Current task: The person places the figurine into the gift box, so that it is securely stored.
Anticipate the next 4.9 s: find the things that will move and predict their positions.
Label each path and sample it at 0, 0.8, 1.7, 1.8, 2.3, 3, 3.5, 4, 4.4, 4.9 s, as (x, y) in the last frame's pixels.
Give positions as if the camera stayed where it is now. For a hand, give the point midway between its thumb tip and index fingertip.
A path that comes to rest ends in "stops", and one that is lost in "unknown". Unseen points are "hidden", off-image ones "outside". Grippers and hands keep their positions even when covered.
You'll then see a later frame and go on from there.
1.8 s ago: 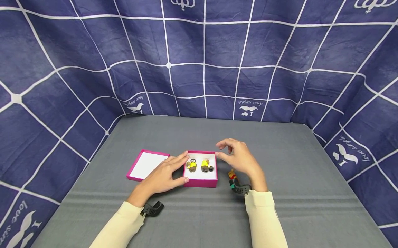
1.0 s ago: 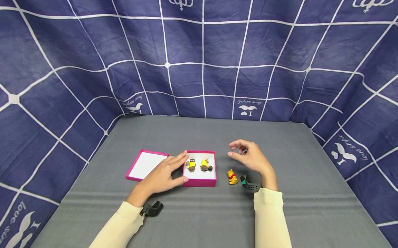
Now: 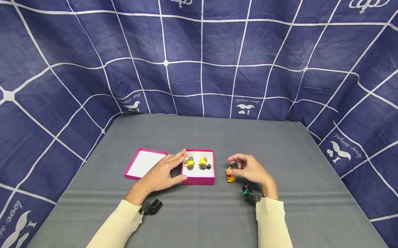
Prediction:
yellow and red Winnie the Pooh figurine: (231, 176) (230, 175) (234, 174) (234, 174) (233, 173) (233, 171) (233, 167) (233, 164) (233, 161) (228, 158)
right hand: (227, 169) (227, 176) (232, 177) (232, 178) (231, 178) (230, 175) (230, 171) (230, 167) (230, 164) (225, 160)

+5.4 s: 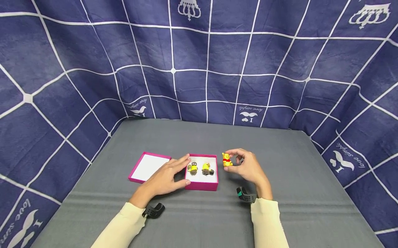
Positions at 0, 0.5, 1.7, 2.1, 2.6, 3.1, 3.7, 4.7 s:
yellow and red Winnie the Pooh figurine: (227, 161) (221, 157) (213, 157) (211, 158) (208, 160) (205, 163) (202, 165) (199, 171)
right hand: (223, 163) (217, 159) (209, 160) (206, 161) (203, 163) (200, 165) (197, 168) (194, 176)

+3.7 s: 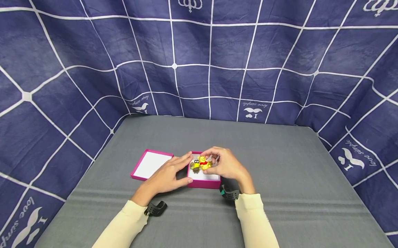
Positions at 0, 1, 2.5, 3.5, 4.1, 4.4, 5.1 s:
yellow and red Winnie the Pooh figurine: (204, 163) (201, 169) (203, 172) stops
right hand: (199, 166) (197, 174) (199, 175) (199, 175) (200, 176) (199, 175) (194, 170)

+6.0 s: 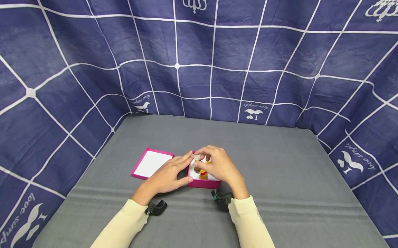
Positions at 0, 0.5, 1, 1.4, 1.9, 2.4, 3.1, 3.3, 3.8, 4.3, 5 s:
left hand: (190, 170) (187, 166) (172, 152) (157, 142) (146, 142) (139, 147) (139, 158) (138, 162) (137, 167) (139, 168) (142, 168)
right hand: (192, 161) (192, 156) (184, 151) (167, 158) (153, 168) (151, 168) (156, 169) (157, 169) (158, 170) stops

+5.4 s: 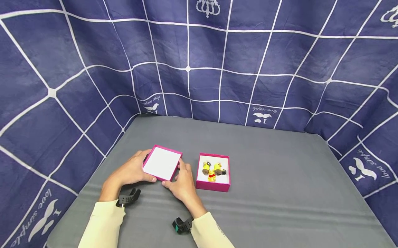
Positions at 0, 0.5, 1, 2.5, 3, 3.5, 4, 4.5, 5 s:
pink gift box lid with white lining: (162, 163) (163, 158) (171, 150) (199, 131) (207, 132) (214, 131) (217, 134) (217, 137) (217, 144)
left hand: (149, 166) (150, 161) (157, 153) (187, 134) (192, 135) (197, 139) (199, 143) (198, 148) (197, 156)
right hand: (168, 171) (170, 167) (177, 160) (208, 142) (215, 143) (221, 144) (225, 147) (227, 151) (229, 155)

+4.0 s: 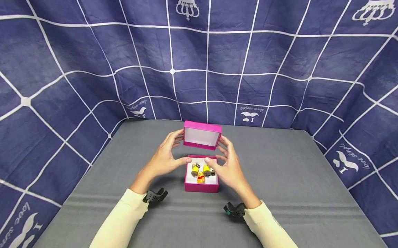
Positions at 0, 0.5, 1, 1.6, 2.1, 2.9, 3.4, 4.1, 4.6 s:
pink gift box lid with white lining: (202, 135) (202, 139) (203, 145) (203, 152) (202, 157) (201, 162) (202, 166) (202, 169) (202, 170)
left hand: (185, 145) (184, 150) (184, 158) (184, 166) (183, 170) (183, 177) (183, 181) stops
right hand: (211, 148) (214, 152) (215, 156) (215, 164) (213, 170) (213, 179) (214, 183) (210, 183) (209, 183)

